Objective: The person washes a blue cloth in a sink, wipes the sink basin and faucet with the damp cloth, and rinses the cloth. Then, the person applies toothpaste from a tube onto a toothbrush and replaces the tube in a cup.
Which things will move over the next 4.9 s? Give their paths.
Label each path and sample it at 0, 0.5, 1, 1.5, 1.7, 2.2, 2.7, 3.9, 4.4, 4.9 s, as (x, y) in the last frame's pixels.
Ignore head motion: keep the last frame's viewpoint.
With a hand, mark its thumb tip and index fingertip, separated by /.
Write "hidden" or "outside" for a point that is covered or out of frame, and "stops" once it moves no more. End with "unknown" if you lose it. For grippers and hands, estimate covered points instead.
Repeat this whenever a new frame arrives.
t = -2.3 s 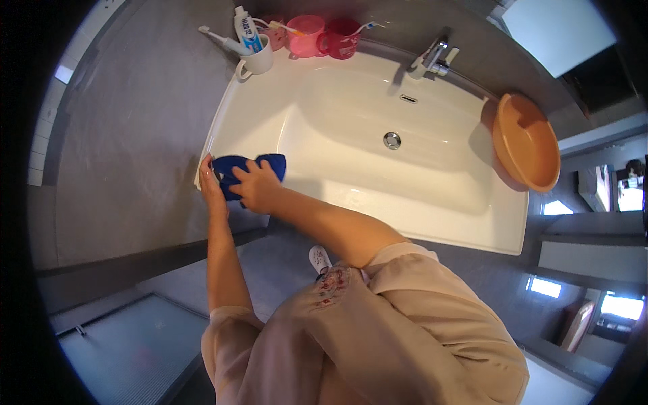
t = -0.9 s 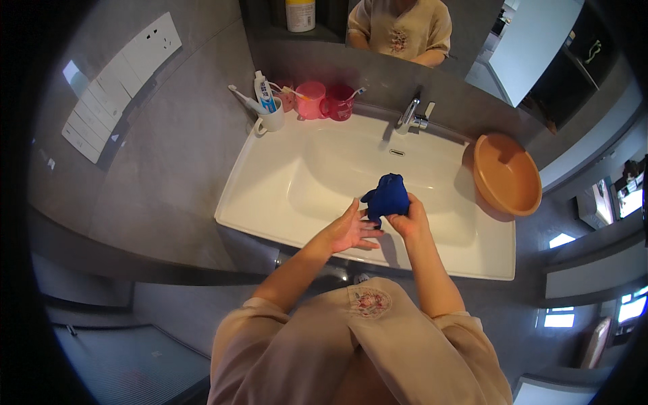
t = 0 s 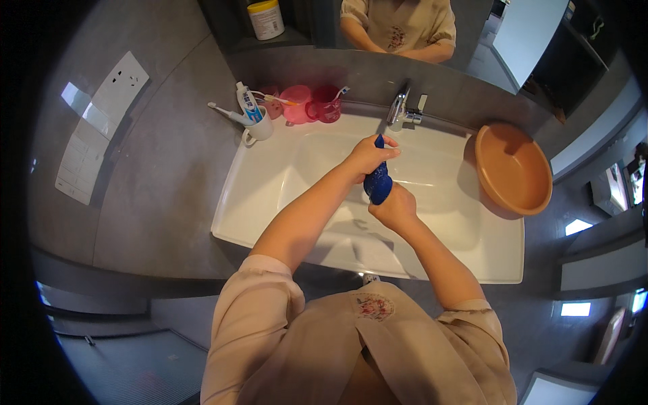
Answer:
blue cloth: (378, 180) (384, 172) (385, 170) (374, 168) (388, 176) (379, 190) (353, 183) (292, 250) (296, 242) (295, 239)
left hand: (399, 152)/(396, 146) (395, 153)/(392, 151) (379, 156)/(379, 154) (388, 150)/(381, 166) (409, 166)/(392, 173) (408, 187)/(389, 188) (367, 167)/(359, 178) (262, 218)/(272, 228) (266, 213)/(275, 223) (265, 212)/(274, 222)
right hand: (373, 207)/(379, 194) (382, 195)/(381, 175) (402, 155)/(402, 150) (362, 188)/(363, 182) (360, 198)/(361, 191) (347, 202)/(340, 190) (346, 213)/(334, 205) (385, 196)/(383, 188) (403, 203)/(409, 194) (381, 197)/(387, 186)

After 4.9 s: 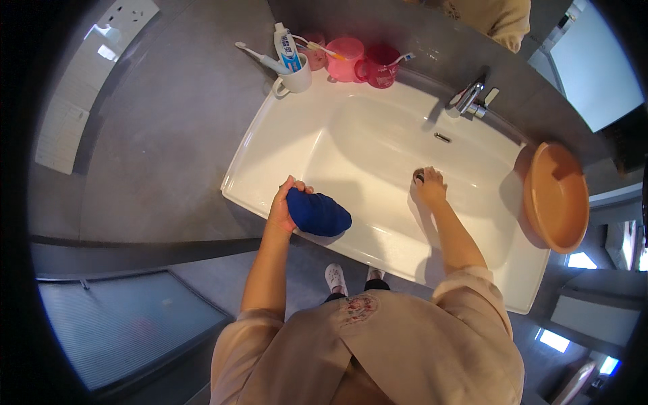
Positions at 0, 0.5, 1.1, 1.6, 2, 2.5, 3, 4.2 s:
blue cloth: (318, 214) (350, 194) (371, 181) (408, 177) (369, 178) (398, 194) (397, 203) (332, 202)
left hand: (289, 177)/(298, 190) (324, 173)/(329, 175) (387, 134)/(399, 168) (433, 180)/(412, 180) (397, 173)/(386, 179) (364, 212)/(369, 195) (363, 213)/(356, 201) (284, 142)/(342, 144)
right hand: (418, 181)/(427, 171) (384, 181)/(370, 183) (366, 207)/(361, 201) (366, 203)/(366, 195) (365, 219)/(354, 206) (436, 170)/(416, 172) (418, 201)/(427, 197) (424, 162)/(409, 174)

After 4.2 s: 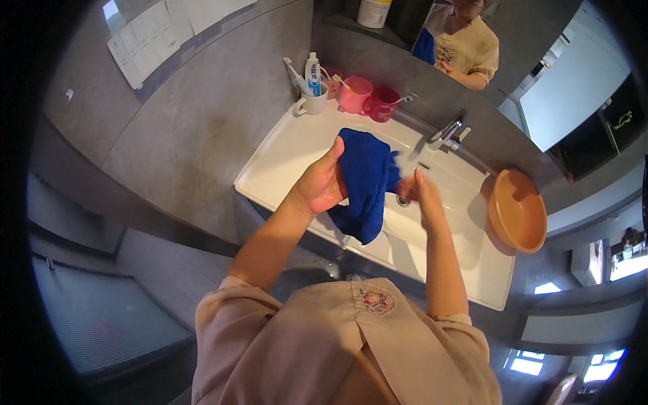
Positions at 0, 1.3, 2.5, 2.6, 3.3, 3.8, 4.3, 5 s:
blue cloth: (363, 185) (295, 178) (362, 173) (367, 175) (390, 204) (429, 236) (448, 223) (297, 196)
left hand: (337, 137)/(374, 146) (240, 151)/(237, 154) (269, 189)/(267, 184) (268, 190)/(266, 184) (268, 189)/(265, 184) (266, 188)/(264, 184) (262, 189)/(260, 183) (258, 179)/(253, 176)
right hand: (416, 171)/(401, 183) (354, 161)/(359, 159) (351, 191)/(359, 191) (361, 192)/(367, 192) (364, 204)/(369, 206) (431, 247)/(432, 249) (456, 237)/(458, 227) (282, 216)/(281, 205)

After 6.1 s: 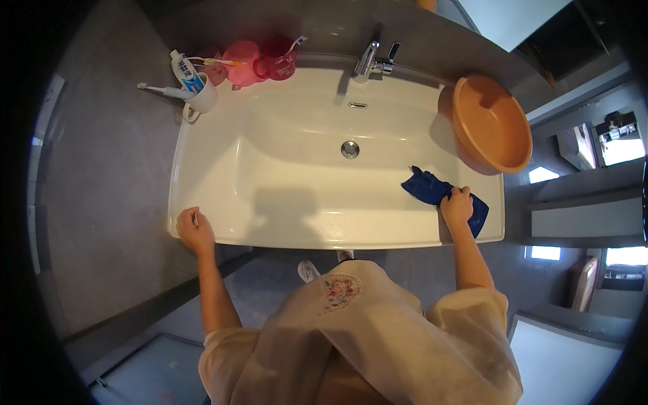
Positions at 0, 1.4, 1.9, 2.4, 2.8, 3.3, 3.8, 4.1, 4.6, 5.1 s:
blue cloth: (446, 197) (305, 105) (207, 173) (324, 226) (319, 208) (434, 195) (371, 156) (278, 168) (408, 171) (277, 183)
left hand: (197, 215)/(195, 210) (201, 217)/(199, 213) (178, 226)/(167, 218) (216, 206)/(203, 195) (226, 205)/(209, 192) (222, 208)/(207, 192) (221, 216)/(206, 198) stops
right hand: (447, 197)/(453, 192) (282, 102)/(282, 92) (182, 203)/(180, 185) (326, 251)/(309, 236) (289, 206)/(304, 192) (420, 190)/(430, 185) (342, 150)/(363, 146) (275, 177)/(272, 159) (398, 171)/(407, 165) (281, 200)/(273, 190)

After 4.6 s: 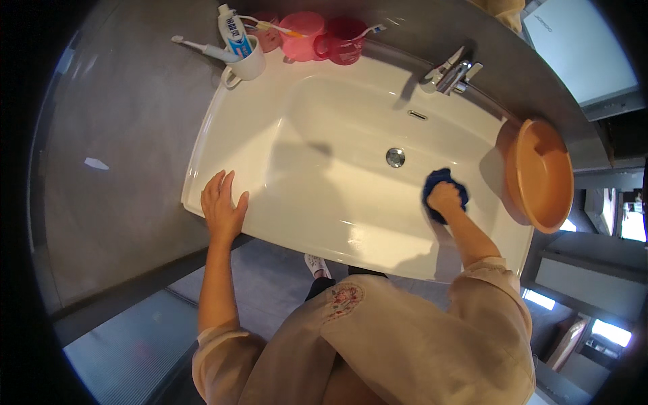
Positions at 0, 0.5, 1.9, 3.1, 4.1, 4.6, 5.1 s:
blue cloth: (444, 193) (309, 175) (442, 252) (407, 194) (398, 148) (393, 146) (374, 140)
chrome faucet lever: (472, 73) (472, 73) (472, 73) (472, 73) (487, 76) (507, 84) (507, 84)
left hand: (244, 196)/(231, 174) (241, 198)/(228, 177) (239, 191)/(228, 171) (416, 188)/(407, 129) (414, 126)/(412, 122) (408, 117)/(408, 111) (377, 107)/(379, 107)
right hand: (435, 191)/(444, 187) (309, 195)/(303, 180) (444, 271)/(441, 267) (432, 187)/(427, 166) (460, 66)/(460, 57) (453, 83)/(449, 89) (383, 116)/(383, 121)

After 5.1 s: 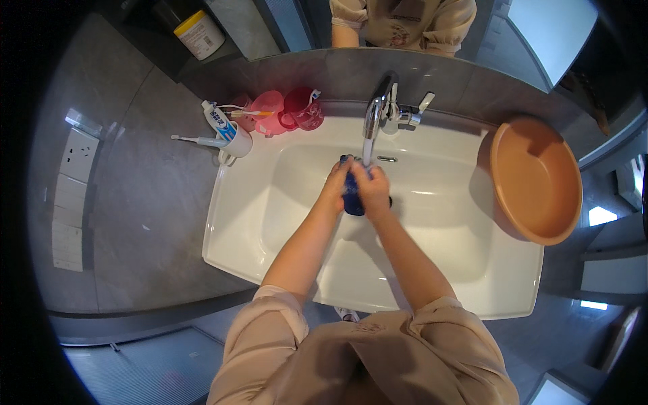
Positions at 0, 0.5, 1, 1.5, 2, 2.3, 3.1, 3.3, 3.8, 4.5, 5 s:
blue cloth: (353, 189) (374, 200) (379, 189) (375, 191) (372, 199) (366, 194) (363, 202) (361, 200) (334, 210) (351, 202) (345, 209)
left hand: (350, 159)/(354, 158) (371, 175)/(380, 175) (376, 179)/(375, 173) (367, 183)/(372, 175) (369, 182)/(369, 181) (358, 178)/(355, 173) (360, 177)/(366, 182) (346, 180)/(354, 187) (335, 185)/(347, 191) (365, 185)/(361, 182) (334, 179)/(354, 184)
right hand: (355, 167)/(360, 170) (383, 156)/(386, 161) (379, 166)/(383, 173) (383, 181)/(376, 182) (378, 171)/(374, 179) (379, 175)/(380, 171) (370, 179)/(375, 180) (364, 183)/(365, 183) (335, 206)/(337, 210) (360, 188)/(362, 196) (344, 202)/(350, 191)

